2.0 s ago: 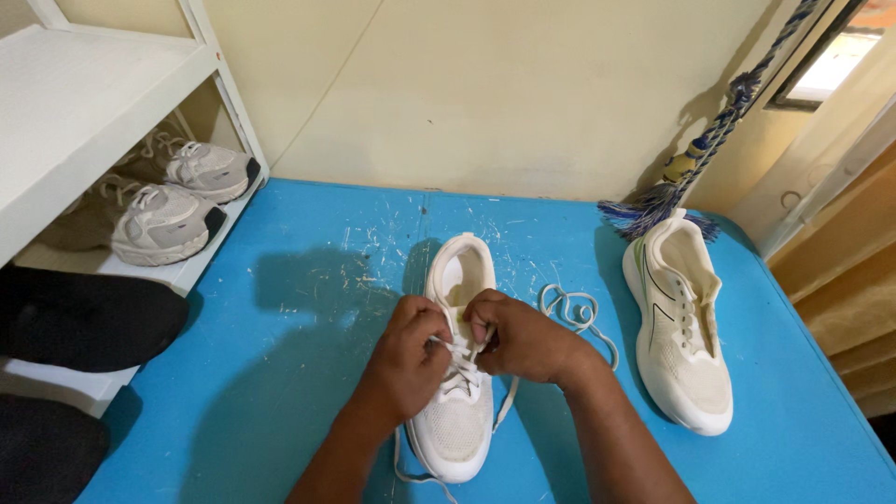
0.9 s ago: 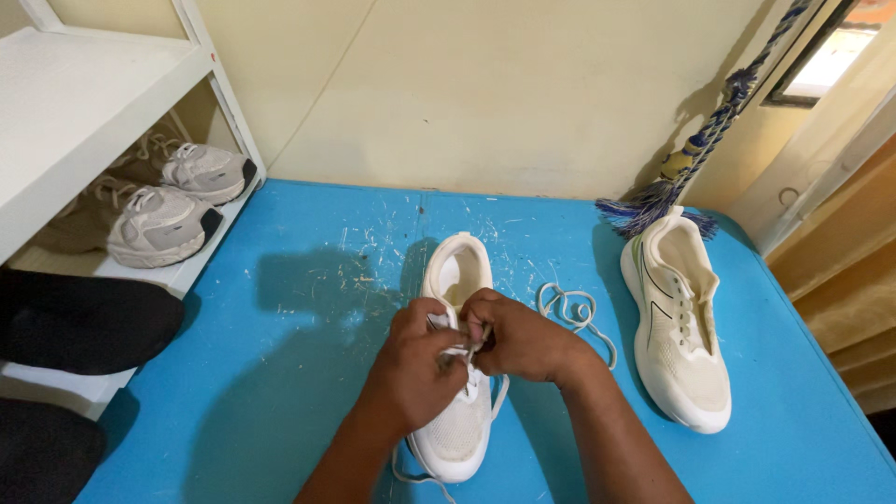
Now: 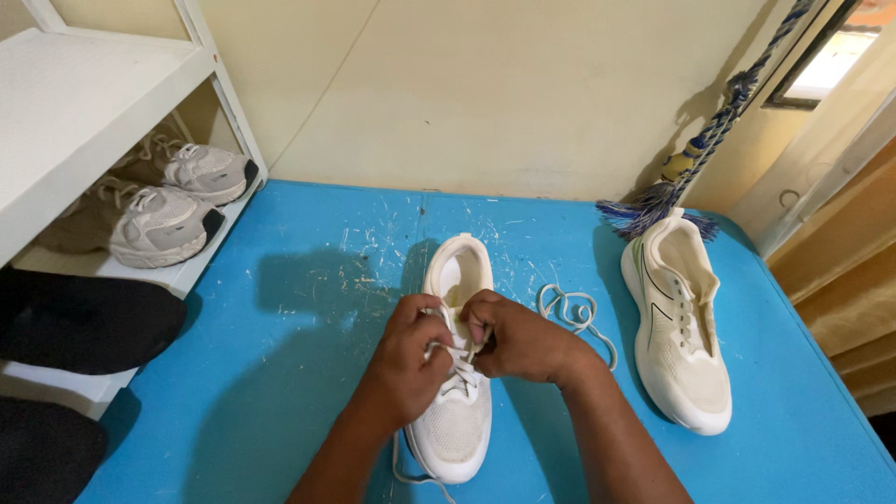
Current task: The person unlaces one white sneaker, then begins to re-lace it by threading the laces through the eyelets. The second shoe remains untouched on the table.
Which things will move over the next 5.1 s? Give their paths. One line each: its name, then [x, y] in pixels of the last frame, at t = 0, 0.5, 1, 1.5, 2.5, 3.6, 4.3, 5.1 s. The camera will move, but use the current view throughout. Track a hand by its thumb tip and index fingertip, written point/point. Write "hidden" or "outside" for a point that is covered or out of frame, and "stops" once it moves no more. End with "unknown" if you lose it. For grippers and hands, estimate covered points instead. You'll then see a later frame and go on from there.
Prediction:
white shoelace: [459, 372] [465, 376] [464, 375] [432, 366] [433, 383] [427, 378] [427, 375] [433, 371]
left hand: [443, 352]/[444, 348] [452, 357]/[452, 354] [455, 364]/[458, 354] [395, 334]/[405, 331] [421, 348]/[445, 316] [432, 339]/[425, 316] stops
right hand: [476, 369]/[485, 343] [480, 368]/[484, 344] [481, 367]/[485, 345] [480, 362]/[489, 340] [452, 358]/[451, 356] [447, 354]/[442, 348] [446, 352]/[446, 344] [450, 349]/[445, 337]

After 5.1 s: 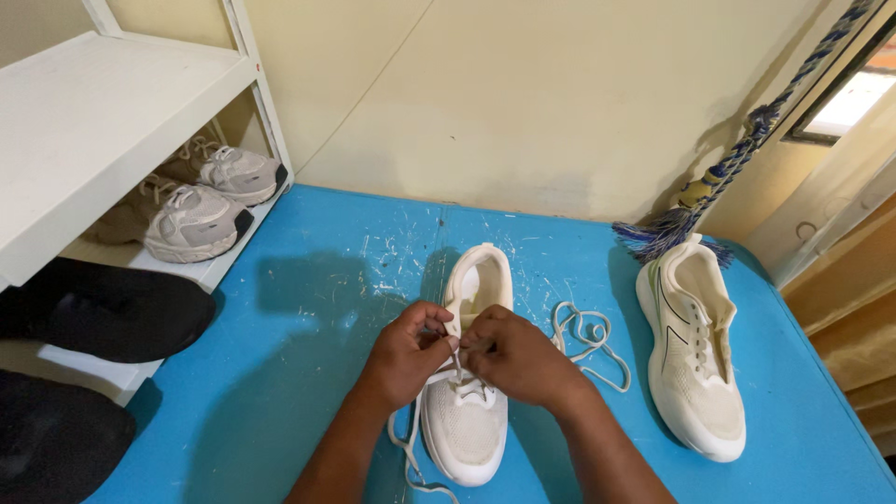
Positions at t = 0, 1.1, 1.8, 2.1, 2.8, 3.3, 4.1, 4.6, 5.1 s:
white shoelace: [456, 378] [460, 376] [460, 376] [461, 376] [463, 377] [464, 377] [465, 377] [468, 378] [478, 375]
right hand: [474, 358]/[470, 346] [478, 352]/[488, 352] [478, 358]/[484, 357] [476, 359]/[473, 350] [481, 358]/[484, 358] [483, 357]/[488, 356] [480, 355]/[490, 357] [477, 360]/[476, 349] [493, 351]/[485, 341]

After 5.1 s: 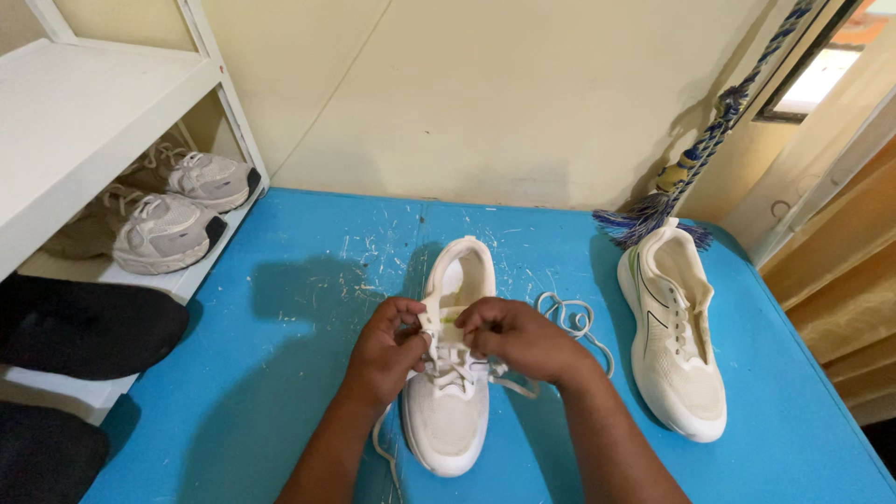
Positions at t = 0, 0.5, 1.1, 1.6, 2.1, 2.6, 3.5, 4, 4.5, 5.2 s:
left hand: [428, 336]/[426, 310] [428, 335]/[425, 310] [433, 338]/[429, 310] [432, 336]/[427, 307] [435, 342]/[429, 305] [440, 349]/[427, 307] [425, 343]/[430, 317] [426, 345]/[430, 315] [427, 351]/[439, 323] [430, 347]/[427, 319]
right hand: [470, 344]/[462, 334] [461, 351]/[463, 345] [473, 336]/[461, 328] [452, 362]/[441, 354] [450, 361]/[446, 361] [440, 360]/[448, 362] [444, 350]/[443, 348] [435, 360]/[444, 359] [446, 359]/[445, 355] [451, 352]/[449, 349]

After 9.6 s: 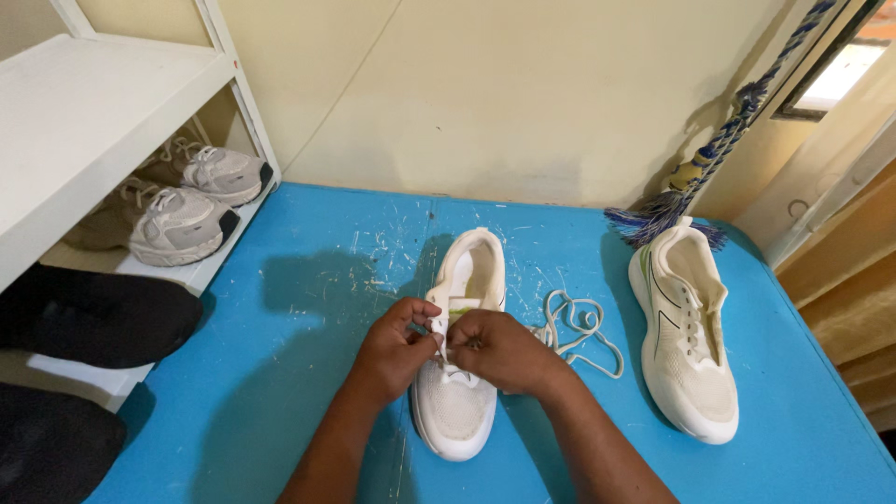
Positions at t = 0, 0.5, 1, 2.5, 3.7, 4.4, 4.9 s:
white shoelace: [455, 370] [456, 368] [456, 372] [513, 382] [520, 402] [522, 393] [518, 388]
left hand: [440, 339]/[439, 315] [438, 338]/[438, 314] [437, 338]/[438, 315] [441, 337]/[446, 308] [457, 364]/[459, 355] [452, 357]/[459, 354] [472, 368]/[468, 346]
right hand: [455, 354]/[456, 355] [463, 353]/[470, 357] [448, 355]/[460, 360] [514, 331]/[538, 341] [497, 368]/[497, 361] [493, 338]/[503, 349] [493, 342]/[503, 351]

